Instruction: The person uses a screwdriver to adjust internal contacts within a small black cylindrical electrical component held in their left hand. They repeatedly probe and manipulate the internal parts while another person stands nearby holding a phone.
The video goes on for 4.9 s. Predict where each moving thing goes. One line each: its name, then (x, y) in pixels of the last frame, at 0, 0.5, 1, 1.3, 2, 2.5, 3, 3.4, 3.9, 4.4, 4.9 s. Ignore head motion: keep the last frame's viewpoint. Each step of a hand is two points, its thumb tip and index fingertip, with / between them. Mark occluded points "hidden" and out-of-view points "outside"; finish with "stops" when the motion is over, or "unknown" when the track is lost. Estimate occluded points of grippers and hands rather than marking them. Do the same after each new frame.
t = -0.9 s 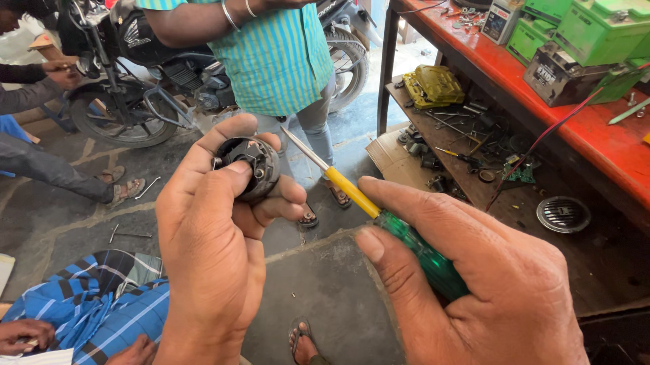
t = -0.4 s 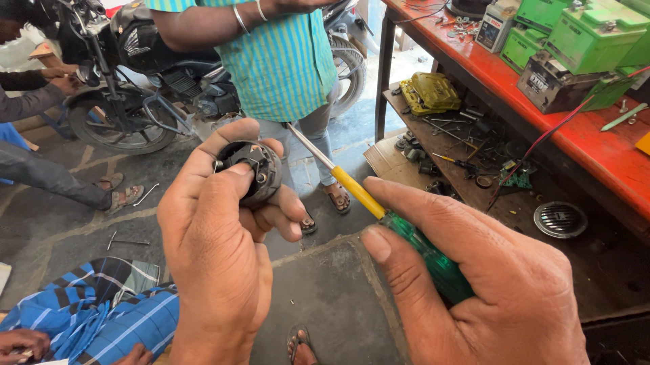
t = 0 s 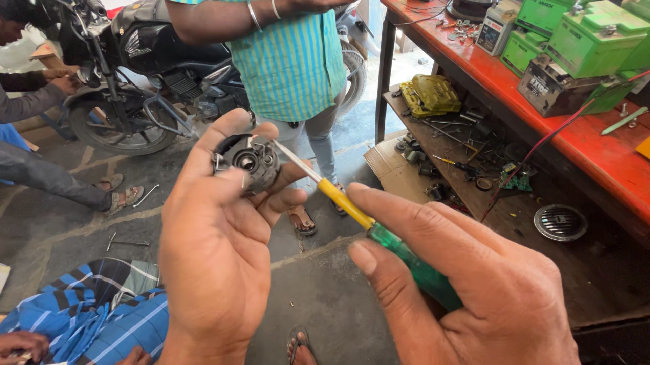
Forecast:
small black cylindrical electrical component: (246, 162) (259, 160) (255, 162) (256, 164) (273, 159) (282, 174) (254, 183) (254, 185) (256, 191) (265, 201) (268, 201)
green and yellow screwdriver: (372, 226) (347, 241) (346, 241) (345, 242) (357, 238) (365, 235) (347, 250) (341, 247) (348, 232) (370, 217) (374, 204)
left hand: (235, 174)/(245, 114) (277, 177)/(256, 109) (272, 177)/(247, 115) (271, 172)/(255, 120) (289, 164)/(273, 123) (229, 150)/(274, 124) (204, 140)/(272, 156) (204, 128)/(290, 146) (212, 121)/(296, 166) (248, 127)/(296, 189) (276, 151)/(303, 188)
right hand: (360, 252)/(362, 186) (345, 267)/(335, 207) (348, 267)/(336, 208) (345, 270)/(333, 210) (351, 258)/(343, 208) (357, 258)/(350, 201) (344, 275)/(333, 216) (340, 276)/(327, 215) (362, 275)/(335, 219) (369, 233)/(346, 209) (382, 216)/(361, 201)

